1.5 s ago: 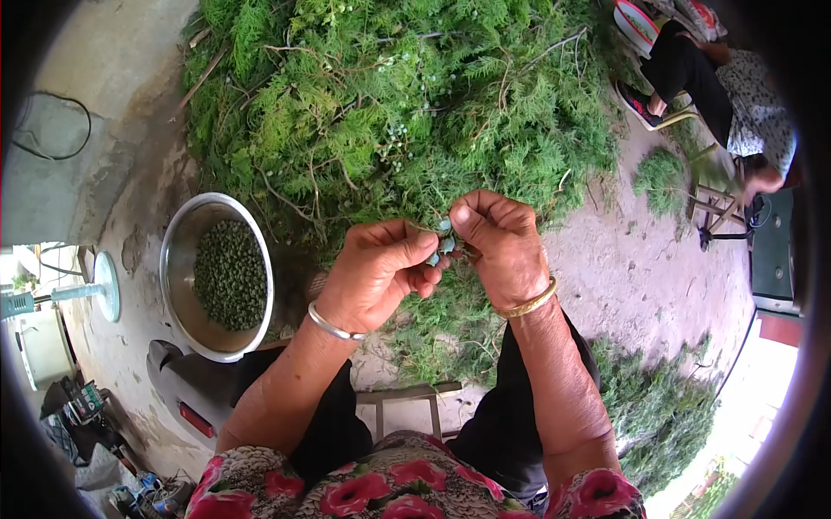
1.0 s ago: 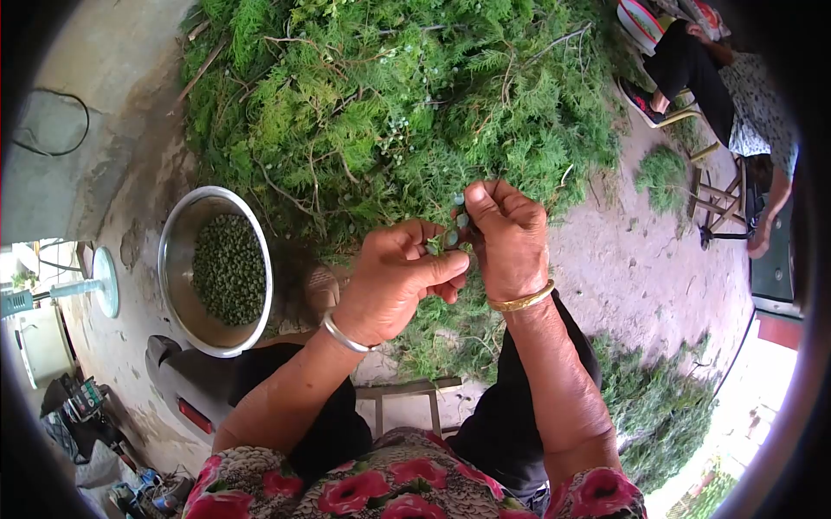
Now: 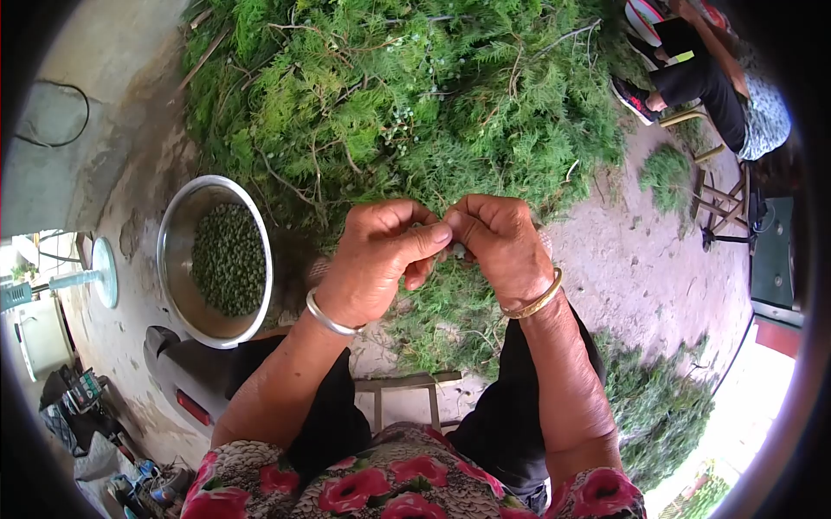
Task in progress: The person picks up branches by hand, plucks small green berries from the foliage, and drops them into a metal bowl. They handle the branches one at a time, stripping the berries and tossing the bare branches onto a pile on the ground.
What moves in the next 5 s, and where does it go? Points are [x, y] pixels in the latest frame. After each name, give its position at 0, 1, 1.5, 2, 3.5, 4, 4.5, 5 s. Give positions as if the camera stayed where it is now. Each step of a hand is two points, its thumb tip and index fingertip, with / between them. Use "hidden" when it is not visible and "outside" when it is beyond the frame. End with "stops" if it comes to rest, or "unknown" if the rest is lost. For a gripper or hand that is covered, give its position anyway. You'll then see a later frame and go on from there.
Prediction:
small tuft of cypress foliage: hidden hidden hidden hidden [526, 169] [411, 214] [414, 221] [421, 232]
left hand: [443, 230]/[442, 235] [442, 235]/[441, 232] [258, 220]/[260, 214] [327, 246]/[327, 224] [454, 285]/[454, 260] [302, 145]/[364, 136] [330, 177]/[318, 160] [376, 202]/[379, 214]
right hand: [447, 218]/[444, 225] [450, 208]/[443, 218] [447, 315]/[447, 311] [470, 247]/[491, 242] [530, 164]/[507, 170] [426, 239]/[422, 214] [437, 224]/[423, 192] [423, 238]/[413, 208]

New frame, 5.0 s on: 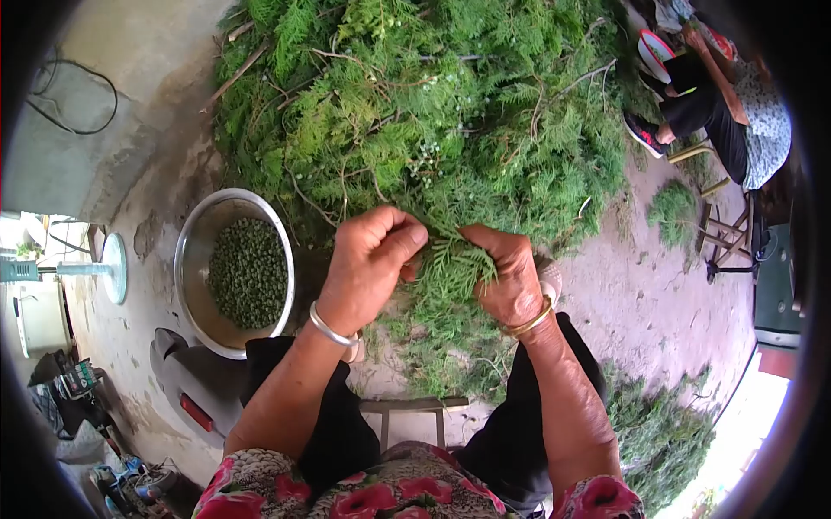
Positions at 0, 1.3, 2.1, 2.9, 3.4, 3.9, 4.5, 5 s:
small tuft of cypress foliage: [457, 259] [503, 228] [552, 234] [566, 226] [636, 213] hidden hidden hidden
leafy cypress branch with berries: hidden hidden hidden [466, 249] [431, 135] [546, 166] [539, 186] [504, 193]
left hand: [421, 231]/[422, 242] [261, 267]/[246, 251] [441, 269]/[441, 248] [446, 225]/[442, 205] [368, 169]/[366, 156] [435, 202]/[443, 188] [447, 198]/[446, 185] [483, 211]/[460, 181]
right hand: [457, 265]/[450, 238] [507, 241]/[507, 234] [548, 240]/[543, 240] [551, 231]/[545, 230] [608, 219]/[614, 211] [474, 230]/[485, 190] [504, 213]/[502, 198] [485, 238]/[482, 213]

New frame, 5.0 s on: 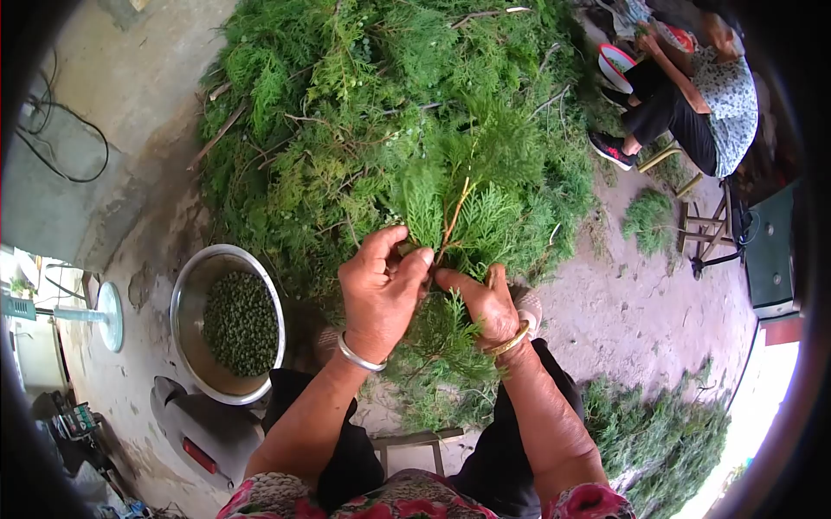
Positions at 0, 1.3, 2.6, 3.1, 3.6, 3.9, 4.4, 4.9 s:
leafy cypress branch with berries: [452, 240] [484, 260] [462, 293] [452, 279] [460, 284] [478, 237] [443, 271] [453, 271]
handful of green berries: hidden [400, 280] hidden hidden [383, 258] [387, 260] hidden hidden
left hand: [432, 259]/[411, 235] [392, 260]/[417, 248] [430, 308]/[423, 296] [415, 281]/[419, 275] [366, 256]/[381, 245] [376, 259]/[385, 242] [414, 270]/[414, 263] [425, 280]/[422, 274]
right hand: [439, 281]/[437, 259] [483, 277]/[471, 267] [480, 249]/[482, 239] [503, 235]/[503, 226] [516, 223]/[514, 220] [472, 265]/[474, 252] [433, 285]/[430, 274] [443, 281]/[443, 272]

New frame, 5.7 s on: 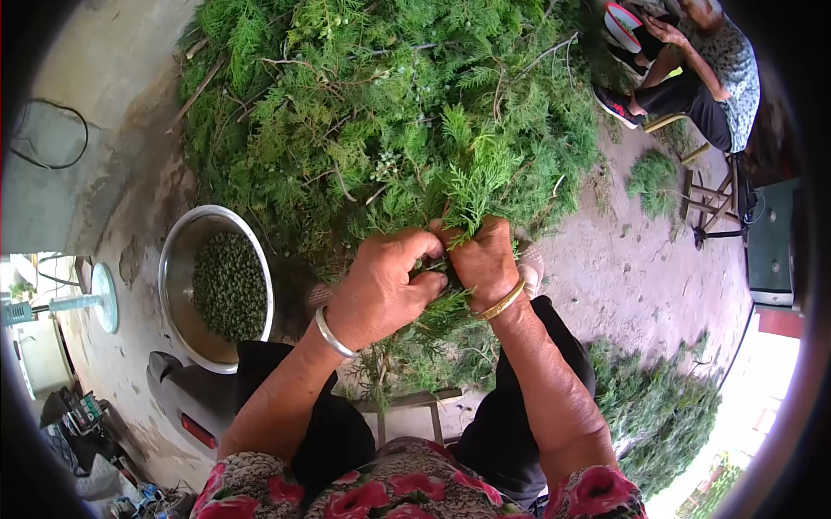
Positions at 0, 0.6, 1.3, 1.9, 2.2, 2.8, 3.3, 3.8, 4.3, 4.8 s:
leafy cypress branch with berries: [444, 266] [428, 302] [447, 194] [430, 206] [420, 199] [343, 198] [425, 220] [428, 215] [432, 213] [450, 207]
handful of green berries: hidden [415, 258] [338, 228] [394, 268] [373, 254] [334, 234] [391, 251] [393, 248] [395, 244] [398, 240]
left hand: [439, 277]/[439, 254] [402, 248]/[415, 239] [305, 193]/[354, 192] [405, 230]/[405, 233] [367, 204]/[374, 212] [328, 181]/[333, 189] [399, 211]/[405, 220] [410, 229]/[410, 223] [421, 238]/[417, 233] [394, 215]/[411, 206]
right hand: [437, 232]/[436, 231] [454, 212]/[451, 207] [516, 187]/[511, 185] [512, 185]/[503, 178] [503, 194]/[496, 185] [482, 205]/[481, 201] [426, 246]/[427, 229] [431, 242]/[429, 231] [440, 248]/[439, 243] [445, 237]/[441, 231]

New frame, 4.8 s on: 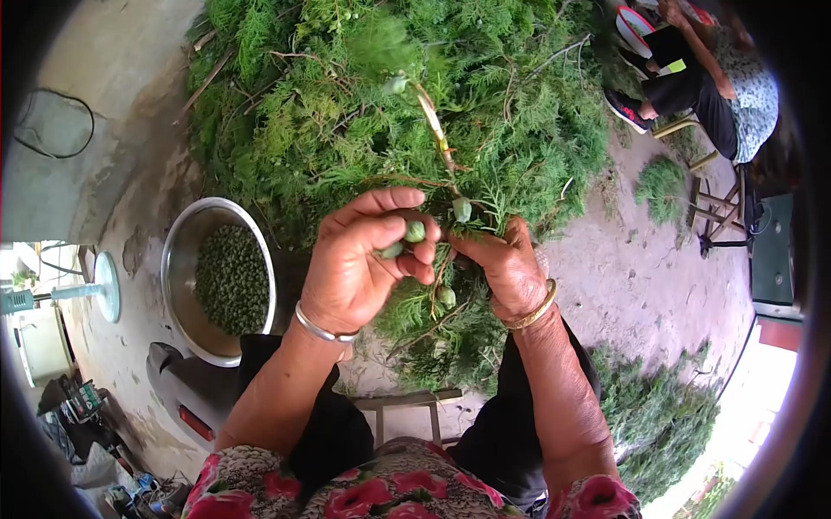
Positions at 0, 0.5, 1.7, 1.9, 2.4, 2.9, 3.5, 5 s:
leafy cypress branch with berries: [457, 208] [429, 230] [433, 219] [455, 226] [455, 226] [513, 216] [481, 225] [489, 253]
handful of green berries: [403, 240] hidden [272, 213] [285, 216] [319, 224] [354, 232] hidden [201, 278]
left hand: [400, 215]/[418, 205] [430, 243]/[428, 240] [268, 175]/[285, 184] [398, 242]/[395, 246] [430, 251]/[430, 227] [347, 199]/[376, 203] [449, 270]/[436, 266] [175, 260]/[180, 266]
right hand: [451, 238]/[447, 231] [445, 261]/[435, 247] [433, 249]/[445, 251] [460, 213]/[458, 210] [443, 225]/[449, 207] [503, 197]/[511, 189] [469, 212]/[479, 202] [557, 197]/[548, 198]

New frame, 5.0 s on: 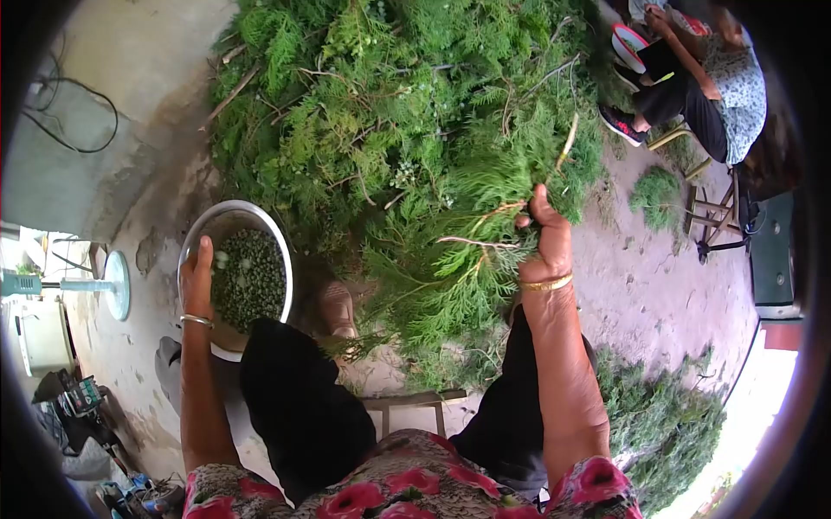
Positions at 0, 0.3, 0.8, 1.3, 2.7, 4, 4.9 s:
leafy cypress branch with berries: [487, 234] [497, 309] [521, 397] [506, 478] [479, 453] hidden hidden
thin forked branch with sparse foliage: hidden hidden hidden hidden hidden [461, 249] [398, 236]
left hand: [207, 242]/[209, 251] [171, 273]/[160, 270] [372, 466]/[398, 443] [403, 517]/[399, 456] [313, 461]/[325, 430] [422, 269]/[411, 254] [333, 176]/[344, 194]
right hand: [541, 186]/[533, 187] [606, 252]/[593, 230] [673, 362]/[631, 325] [590, 459]/[573, 416] [454, 492]/[454, 474] [437, 319]/[451, 304] [447, 288]/[474, 220]

